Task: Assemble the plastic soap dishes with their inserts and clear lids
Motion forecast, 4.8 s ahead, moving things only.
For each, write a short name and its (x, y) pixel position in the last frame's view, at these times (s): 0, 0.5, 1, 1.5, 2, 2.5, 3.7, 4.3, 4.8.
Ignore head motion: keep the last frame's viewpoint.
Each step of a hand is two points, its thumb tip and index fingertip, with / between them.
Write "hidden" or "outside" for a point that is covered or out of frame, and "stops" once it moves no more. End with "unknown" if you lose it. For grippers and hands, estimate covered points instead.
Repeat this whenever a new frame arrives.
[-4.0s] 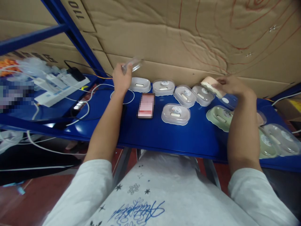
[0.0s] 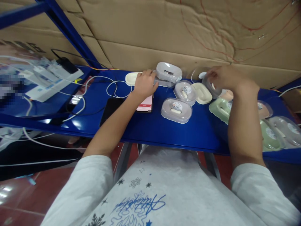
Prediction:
gray soap dish insert: (165, 83) (163, 81) (164, 83) (166, 81) (170, 83) (176, 83) (169, 82) stops
clear lid: (165, 82) (163, 79) (164, 81) (166, 79) (169, 79) (170, 71) stops
gray soap dish insert: (185, 94) (185, 93) (186, 96) (186, 97) (190, 93) (202, 86) (206, 86) stops
gray soap dish insert: (213, 85) (217, 80) stops
gray soap dish insert: (176, 111) (176, 111) (176, 111) (176, 111) (176, 111) (176, 111) (180, 98) (145, 77) (140, 76)
cream soap dish base: (176, 120) (176, 120) (176, 120) (176, 120) (176, 120) (176, 120) (173, 115) (169, 120) (186, 97)
left hand: (158, 82)/(159, 74) (163, 84)/(157, 70) (159, 76)/(157, 78) (165, 87)/(167, 81) (165, 84)/(167, 81) (168, 83)/(172, 79) (173, 100)/(173, 98) (148, 77)/(147, 74) (171, 99)/(174, 96)
right hand: (210, 80)/(206, 77) (182, 101)/(182, 83) (197, 88)/(191, 85) (183, 104)/(187, 100) (190, 91)/(186, 89) (194, 89)/(193, 90) (171, 132)/(170, 123) (171, 130)/(170, 129) (203, 103)/(203, 94)

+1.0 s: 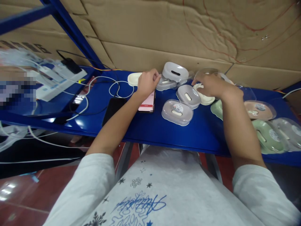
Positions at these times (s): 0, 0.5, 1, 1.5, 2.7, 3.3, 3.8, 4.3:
gray soap dish insert: (166, 83) (168, 82) (171, 83) (178, 84) (171, 82) stops
clear lid: (166, 82) (168, 79) (171, 80) (173, 72) stops
gray soap dish insert: (188, 97) (188, 98) (192, 93) (204, 87) (208, 87) stops
gray soap dish insert: (177, 113) (177, 113) (177, 113) (177, 113) (182, 99) (147, 77) (142, 77) (142, 77)
cream soap dish base: (177, 122) (177, 122) (177, 122) (177, 122) (174, 116) (170, 120) (188, 98) (188, 98)
left hand: (161, 76)/(159, 78) (167, 88)/(169, 82) (167, 84)/(168, 81) (169, 84)/(174, 80) (175, 101)/(175, 99) (150, 77)/(149, 75) (173, 99)/(176, 96) (178, 110)/(179, 106)
right hand: (199, 89)/(193, 85) (185, 104)/(189, 101) (192, 91)/(187, 90) (196, 90)/(195, 90) (173, 132)/(171, 124) (172, 130)/(172, 129) (205, 103)/(204, 95) (223, 106)/(221, 99)

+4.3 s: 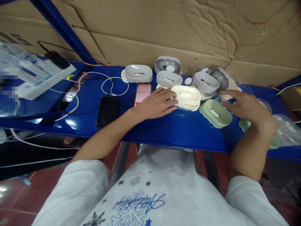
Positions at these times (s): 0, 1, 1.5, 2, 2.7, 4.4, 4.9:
peach soap dish insert: (231, 88) (231, 88) (231, 88) (231, 88) hidden hidden (203, 63)
green soap dish insert: (216, 113) (201, 80) stops
peach soap dish insert: (258, 109) (258, 109) hidden hidden (165, 74) (189, 71) (189, 71)
clear lid: (261, 104) (261, 104) hidden hidden (200, 57) (245, 91) (245, 91)
cream soap dish base: hidden hidden hidden hidden (162, 89) (140, 71) (137, 70)
left hand: (175, 108)/(177, 105) (173, 109)/(177, 104) (173, 108)/(177, 104) (174, 106)/(178, 102) (172, 85)/(156, 54) (144, 81)/(138, 68) (148, 81)/(141, 70)
right hand: (221, 104)/(219, 96) (213, 90)/(209, 79) unknown

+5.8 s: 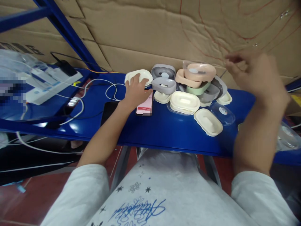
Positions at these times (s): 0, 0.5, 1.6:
green soap dish insert: (260, 138) (251, 133) (222, 112)
left hand: (151, 91)/(148, 81) (169, 99)/(171, 89) (171, 106)/(175, 104)
right hand: (219, 62)/(219, 59) (243, 137)/(256, 120) (236, 94)/(233, 89)

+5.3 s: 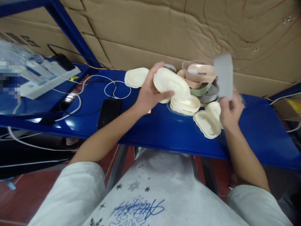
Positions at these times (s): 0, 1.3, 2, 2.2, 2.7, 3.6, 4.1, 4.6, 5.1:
clear lid: (177, 111) (177, 111) (177, 111) (177, 111) (177, 111) (179, 117) (168, 108) (167, 98) (165, 85)
cream soap dish base: (185, 104) (185, 104) (185, 104) (185, 104) (185, 104) (191, 104) (193, 105) (172, 122) (175, 122)
cream soap dish base: (185, 111) (185, 111) (185, 111) (185, 111) (185, 111) (185, 111) (185, 111) (185, 111) (183, 105)
cream soap dish base: (171, 84) (151, 78) stops
smartphone with lit screen: (145, 101) (145, 101) (145, 101) (145, 103) (141, 106) (132, 106) stops
left hand: (174, 93)/(162, 62) (151, 82)/(144, 79) (156, 96)/(152, 88) (156, 97)/(152, 88) (151, 103)/(151, 87) (170, 120)/(171, 119) (162, 95)/(164, 91) unknown

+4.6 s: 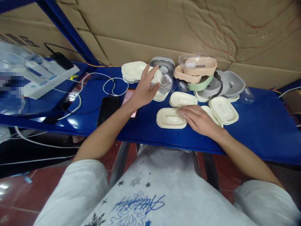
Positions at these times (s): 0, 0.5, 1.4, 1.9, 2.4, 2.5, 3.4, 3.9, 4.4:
clear lid: (165, 94) (163, 80) stops
cream soap dish base: (172, 118) (175, 119) (171, 127) (167, 127) (159, 115) stops
cream soap dish base: (183, 100) (182, 101) (177, 100) stops
cream soap dish base: (211, 116) (211, 116) (211, 116) (201, 121) (187, 125) stops
cream soap dish base: (224, 110) (224, 110) (224, 110) (224, 110) (224, 110) (221, 109) (203, 111) stops
right hand: (184, 118)/(175, 114) (188, 113)/(184, 109) unknown

